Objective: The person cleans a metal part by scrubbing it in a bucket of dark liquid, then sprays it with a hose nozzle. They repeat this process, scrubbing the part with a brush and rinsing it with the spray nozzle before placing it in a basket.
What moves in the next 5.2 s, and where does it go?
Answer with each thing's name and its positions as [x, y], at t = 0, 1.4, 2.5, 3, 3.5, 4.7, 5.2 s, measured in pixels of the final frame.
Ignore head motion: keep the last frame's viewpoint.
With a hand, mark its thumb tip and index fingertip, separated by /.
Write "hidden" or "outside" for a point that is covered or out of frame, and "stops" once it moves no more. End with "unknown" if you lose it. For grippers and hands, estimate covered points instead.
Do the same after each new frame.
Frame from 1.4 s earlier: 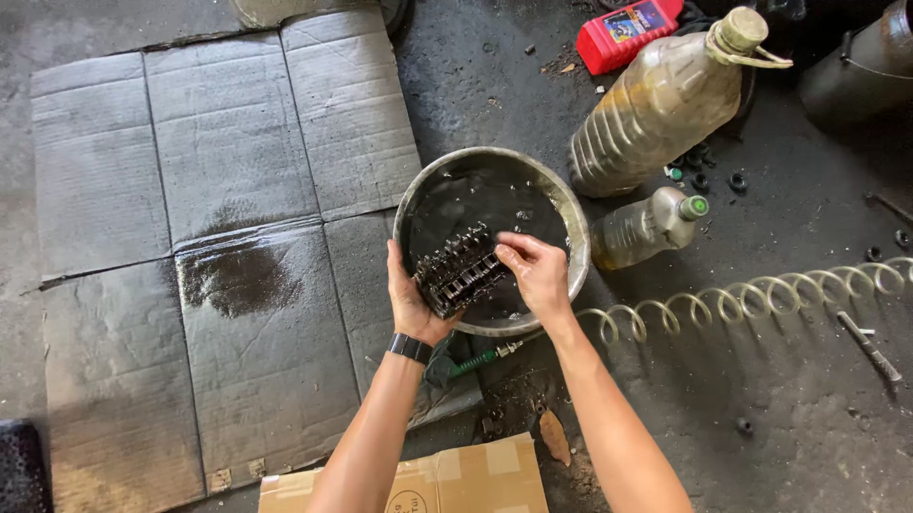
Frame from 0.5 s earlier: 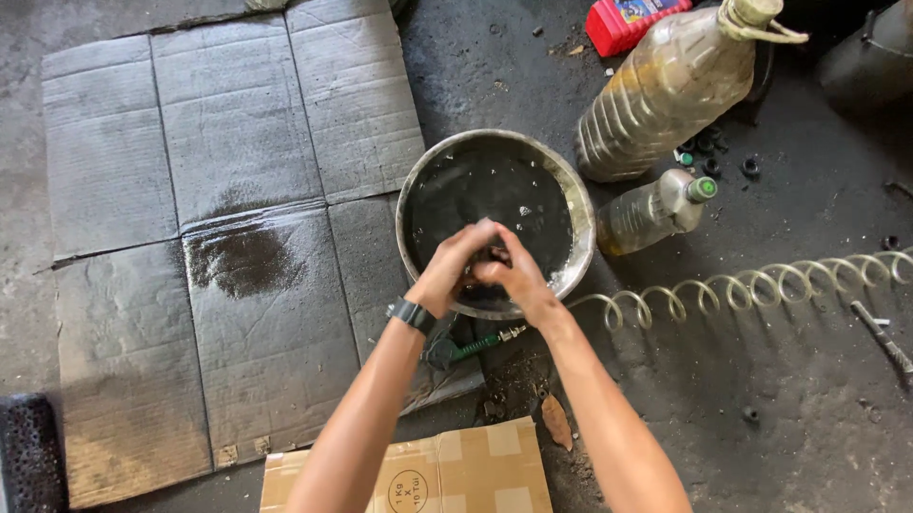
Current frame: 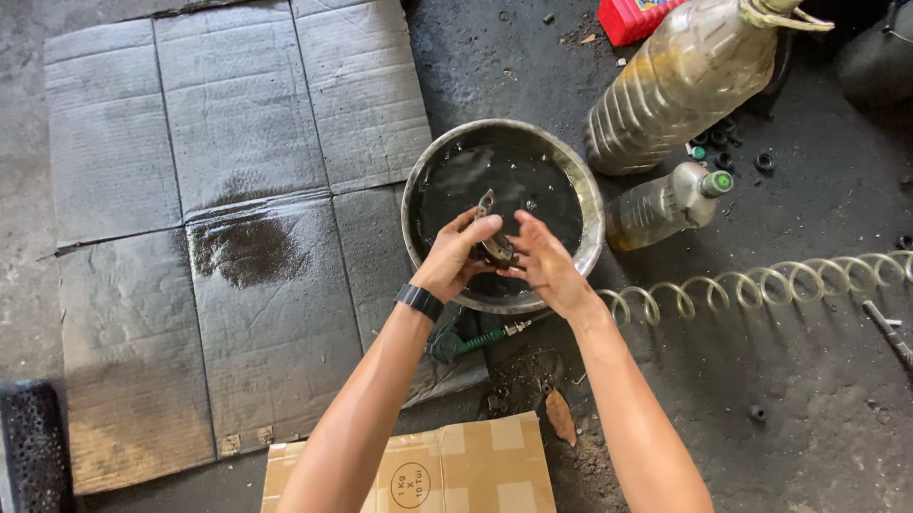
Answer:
stack of dark metal parts: [491, 235] [481, 180] [504, 170] [505, 175] [499, 166] [279, 218] [286, 219]
green air spray gun with coiled hose: [449, 345] [449, 345] [449, 345] [449, 345] [451, 341] [356, 302] [358, 282]
left hand: [491, 221]/[491, 208] [519, 222]/[476, 146] [530, 215]/[497, 136] [530, 223]/[498, 140] [530, 195]/[482, 142] [317, 245]/[263, 195] [323, 248]/[267, 195]
right hand: [536, 228]/[514, 213] [531, 245]/[539, 239] [526, 247]/[530, 245] [505, 278]/[506, 247] [467, 358]/[462, 345] [379, 307]/[407, 320] [378, 288]/[406, 310]

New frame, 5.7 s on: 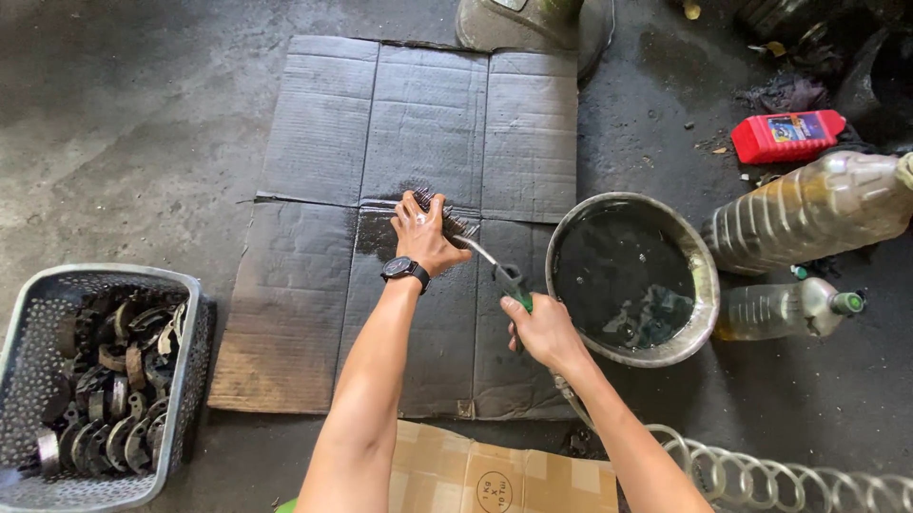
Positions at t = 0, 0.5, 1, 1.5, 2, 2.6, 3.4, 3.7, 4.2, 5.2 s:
green air spray gun with coiled hose: [514, 285] [515, 260] [503, 258] [499, 250] [500, 257] [539, 288] [523, 301] [499, 305] [493, 285] [510, 307]
left hand: [465, 255]/[441, 197] [464, 253]/[442, 195] [472, 259]/[439, 178] [487, 264]/[449, 179] [490, 260]/[450, 179] [464, 248]/[431, 185] [460, 224]/[419, 192] [460, 215]/[417, 192] [467, 210]/[431, 204] [450, 197]/[446, 210]
right hand: [507, 296]/[518, 320] [505, 275]/[511, 299] [492, 278]/[501, 299] [495, 262]/[499, 281] [499, 265]/[508, 283] [526, 313]/[548, 303] [512, 324]/[538, 316] [499, 317]/[527, 321] [486, 300]/[513, 302] [510, 319]/[530, 317]

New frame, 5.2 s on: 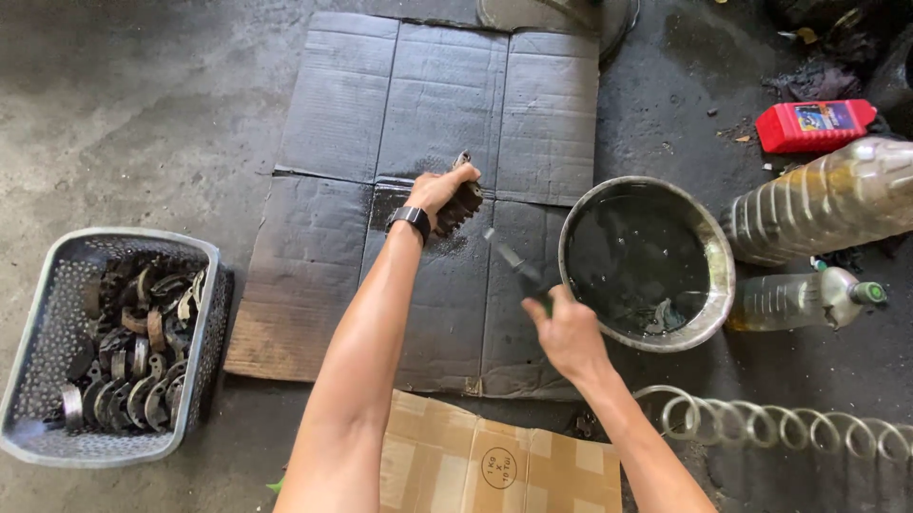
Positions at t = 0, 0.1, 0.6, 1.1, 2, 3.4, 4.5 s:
stack of dark metal parts: [459, 198] [459, 200] [459, 199] [461, 197] [449, 204] [449, 213] [440, 192]
green air spray gun with coiled hose: [534, 285] [535, 280] [533, 285] [526, 278] [531, 284] [523, 255] [520, 271]
left hand: [476, 174]/[471, 188] [476, 173]/[471, 188] [475, 166]/[471, 183] [473, 161]/[471, 182] [465, 209]/[441, 188] [457, 201]/[460, 202] [434, 173]/[450, 180]
right hand: [532, 298]/[553, 297] [525, 303]/[549, 297] [522, 301]/[544, 303] [520, 294]/[545, 295] [525, 312]/[550, 303] [512, 280]/[535, 286] [515, 296]/[541, 284]

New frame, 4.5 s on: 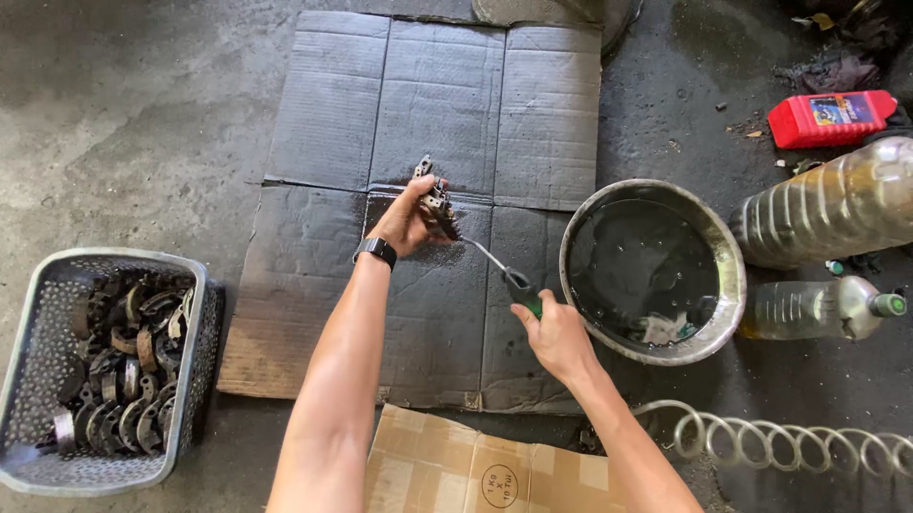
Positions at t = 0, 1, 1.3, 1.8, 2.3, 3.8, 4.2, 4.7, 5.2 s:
stack of dark metal parts: [435, 198] [439, 208] [435, 196] [449, 179] [530, 198] [644, 270] [643, 272] [636, 265] [632, 259]
green air spray gun with coiled hose: [519, 288] [529, 265] [511, 289] [495, 353] [581, 363] stops
small clear plastic bottle with green cap: [816, 309] [816, 309] [816, 309] [816, 309] [816, 309] [872, 332] [873, 342] [885, 347] [891, 351]
left hand: [428, 179]/[446, 185] [442, 192]/[444, 198] [431, 170]/[440, 186] [469, 178]/[439, 153] [545, 225]/[531, 171] [643, 312]/[651, 218] [643, 314]/[654, 221] [637, 303]/[639, 214] [634, 298]/[632, 209]
right hand: [514, 308]/[543, 294] [516, 287]/[543, 281] [502, 307]/[528, 308] [501, 371]/[513, 351] [783, 314]/[811, 318] [840, 328]/[832, 283] [848, 336]/[829, 293] [863, 338]/[848, 310] [871, 349]/[861, 315]

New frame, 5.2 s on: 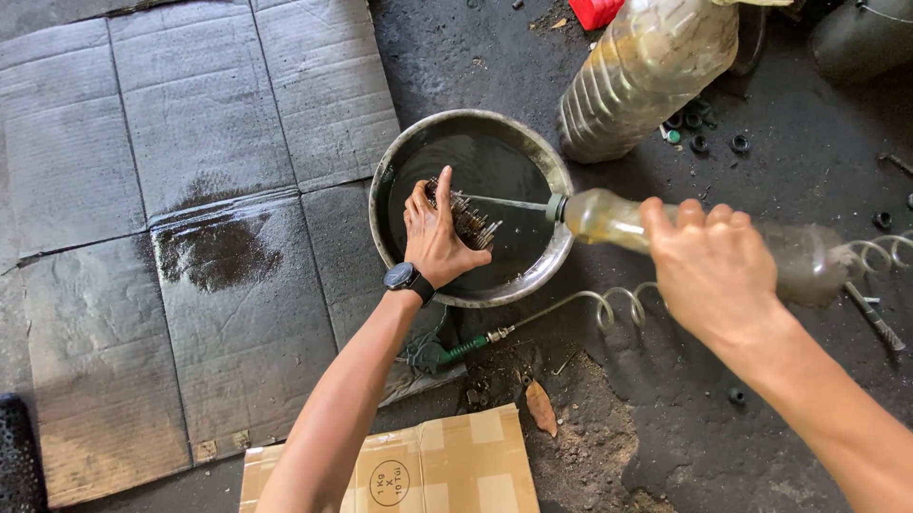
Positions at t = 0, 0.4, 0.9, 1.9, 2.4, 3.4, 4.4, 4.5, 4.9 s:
small clear plastic bottle with green cap: [702, 242] [700, 262] [690, 263] [686, 250] [686, 251] [699, 264] [698, 280] [708, 277] [707, 296]
left hand: [484, 255]/[443, 165] [483, 253]/[442, 166] [485, 256]/[445, 167] [494, 251]/[450, 176] [490, 251]/[447, 174] [471, 219]/[446, 193] [454, 199]/[455, 187] [457, 190]/[451, 192] [461, 168]/[468, 184]
right hand: [683, 248]/[667, 216] [677, 254]/[660, 232] [671, 256]/[654, 229] [663, 247]/[652, 230] [662, 252]/[643, 219] [665, 266]/[651, 241] [656, 276]/[644, 250] [665, 281]/[650, 246] [674, 294]/[653, 260]

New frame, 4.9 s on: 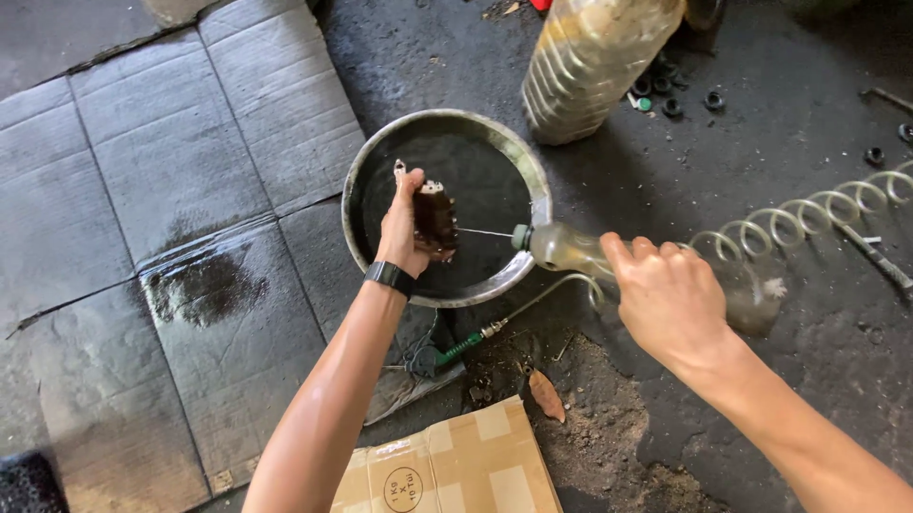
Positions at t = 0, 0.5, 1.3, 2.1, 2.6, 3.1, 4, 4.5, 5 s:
stack of dark metal parts: [431, 215] [435, 218] [443, 118] [434, 166] [419, 173] [421, 170] [220, 222] [214, 245] [208, 248]
green air spray gun with coiled hose: [425, 361] [425, 361] [425, 361] [420, 356] [428, 353] [395, 406] [401, 336] [343, 282] [339, 254]
small clear plastic bottle with green cap: [652, 276] [660, 264] [598, 181] [582, 194] stops
left hand: [416, 172]/[430, 186] [427, 178]/[420, 193] [476, 169]/[427, 72] [467, 207]/[419, 128] [454, 215]/[402, 135] [453, 213]/[404, 132] [268, 243]/[195, 192] [258, 262]/[184, 220] [255, 265]/[180, 221]
right hand: [643, 272]/[618, 240] [651, 256]/[634, 231] [585, 193]/[602, 173] [446, 381]/[440, 365] [453, 349]/[444, 341] [393, 429]/[401, 412] [394, 355]/[384, 371] [318, 318]/[349, 322] [308, 284]/[340, 304]

